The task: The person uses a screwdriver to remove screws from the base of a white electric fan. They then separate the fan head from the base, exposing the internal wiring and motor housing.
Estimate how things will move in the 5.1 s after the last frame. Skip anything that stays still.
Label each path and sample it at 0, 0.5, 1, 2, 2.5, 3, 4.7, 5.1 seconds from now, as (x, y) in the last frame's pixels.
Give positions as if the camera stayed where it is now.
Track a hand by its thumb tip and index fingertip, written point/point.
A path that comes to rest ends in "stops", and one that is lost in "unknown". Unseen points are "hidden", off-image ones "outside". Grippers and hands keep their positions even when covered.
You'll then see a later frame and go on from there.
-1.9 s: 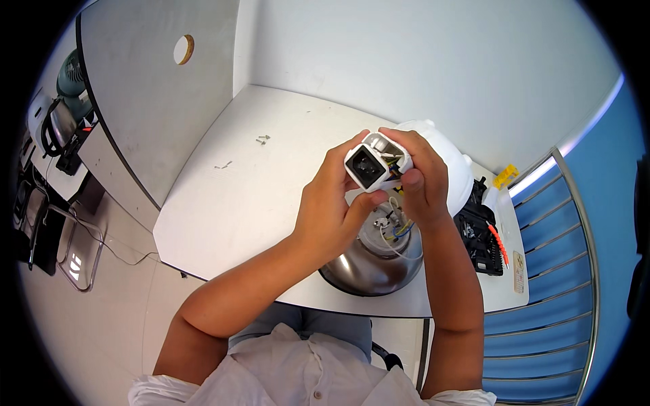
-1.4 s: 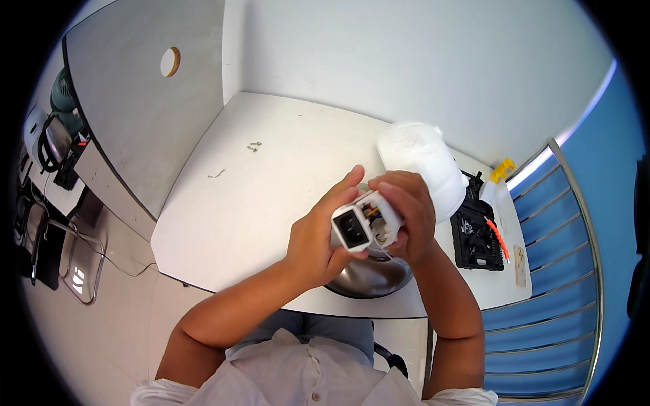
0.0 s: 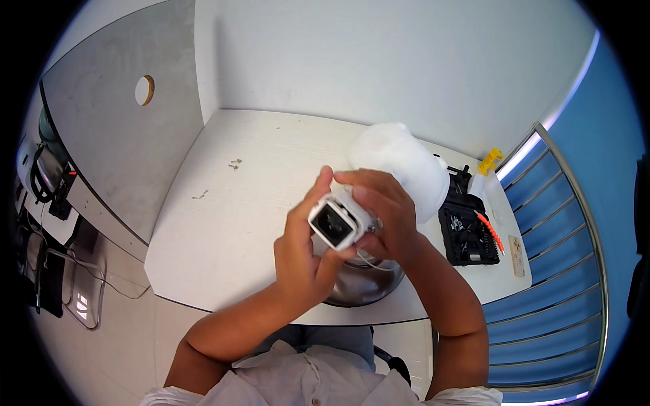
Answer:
white plastic bowl-shaped housing with long handle: (388, 178) (400, 164) (403, 169) (404, 173) (401, 175) (416, 209) (455, 205) (451, 202)
left hand: (356, 245)/(320, 184) (328, 164)/(303, 135) (315, 152)/(296, 125) (332, 145)/(299, 121) (366, 222)/(322, 131) (390, 318)/(410, 272) (483, 307)/(493, 259) (483, 295)/(492, 260)
right hand: (348, 239)/(348, 188) (340, 152)/(322, 128) (313, 171)/(317, 121) (315, 159)/(321, 114) (318, 207)/(343, 160) (383, 283)/(421, 263) (528, 304)/(543, 274) (497, 297)/(542, 270)

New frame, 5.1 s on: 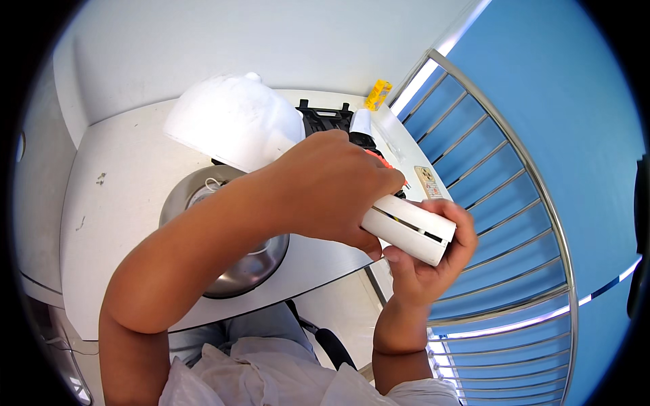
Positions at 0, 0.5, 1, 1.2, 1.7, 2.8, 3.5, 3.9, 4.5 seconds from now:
white plastic bowl-shaped housing with long handle: (269, 142) (273, 145) (270, 148) (271, 148) (271, 148) (260, 147) (248, 146) (248, 138) (243, 151)
left hand: (366, 252)/(363, 204) (372, 255)/(382, 214) (379, 258)/(390, 213) (384, 264)/(393, 215) (370, 254)/(400, 217) (359, 248)/(386, 210) (355, 239)/(389, 186) (362, 238)/(382, 182) (343, 257)/(363, 206)
right hand: (375, 257)/(447, 203) (371, 273)/(436, 214) (370, 260)/(427, 213) (370, 261)/(427, 213) (370, 257)/(428, 214) (359, 250)/(399, 213) (358, 242)/(409, 193) (354, 227)/(404, 186) (339, 258)/(386, 212)

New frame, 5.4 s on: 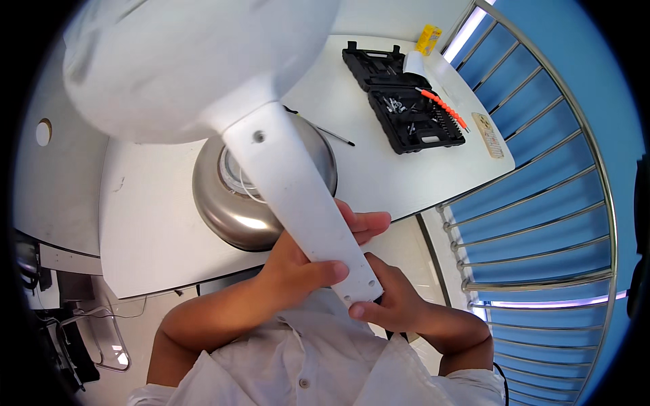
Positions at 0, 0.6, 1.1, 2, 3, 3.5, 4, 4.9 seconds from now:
white plastic bowl-shaped housing with long handle: (239, 101) (240, 83) (226, 78) (293, 75) (276, 82) (216, 55) (281, 47) (269, 65)
left hand: (346, 262)/(351, 209) (308, 255)/(323, 204) (290, 234)/(307, 185) (330, 284)/(312, 224) (299, 255)/(290, 210) (180, 168)/(233, 158) (359, 145)/(346, 147) (226, 215)/(228, 189)
right hand: (347, 313)/(342, 268) (316, 309)/(307, 288) (303, 301)/(300, 279) (307, 274)/(297, 277) (286, 300)/(281, 284) (311, 299)/(301, 262) (382, 197)/(368, 146) (364, 192)/(347, 156)

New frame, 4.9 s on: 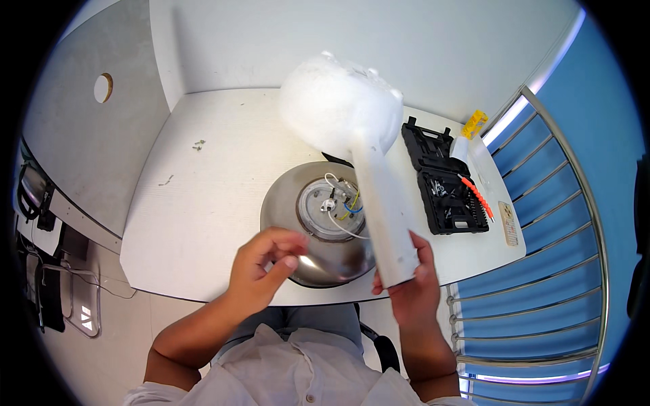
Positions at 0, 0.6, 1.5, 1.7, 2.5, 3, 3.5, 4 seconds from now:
white plastic bowl-shaped housing with long handle: (361, 137) (255, 133) (280, 123) (277, 121) (302, 114) (321, 118) stops
black and yellow screwdriver: (345, 162) (345, 162) (345, 162) (369, 159) (383, 162) (379, 160) (375, 158) (367, 162)
left hand: (293, 259)/(300, 236) (265, 263)/(274, 229) (202, 222)/(239, 216) (206, 227)/(242, 214) (238, 189)/(239, 164) (243, 178)/(242, 149) (236, 180)/(237, 148) (235, 179)/(237, 147)
right hand: (415, 268)/(401, 233) (271, 338)/(269, 293) (379, 203)/(375, 187) (382, 203)/(376, 194) (377, 192)/(378, 173) (369, 189)/(368, 178) (369, 194)/(364, 182) (361, 193)/(354, 174)

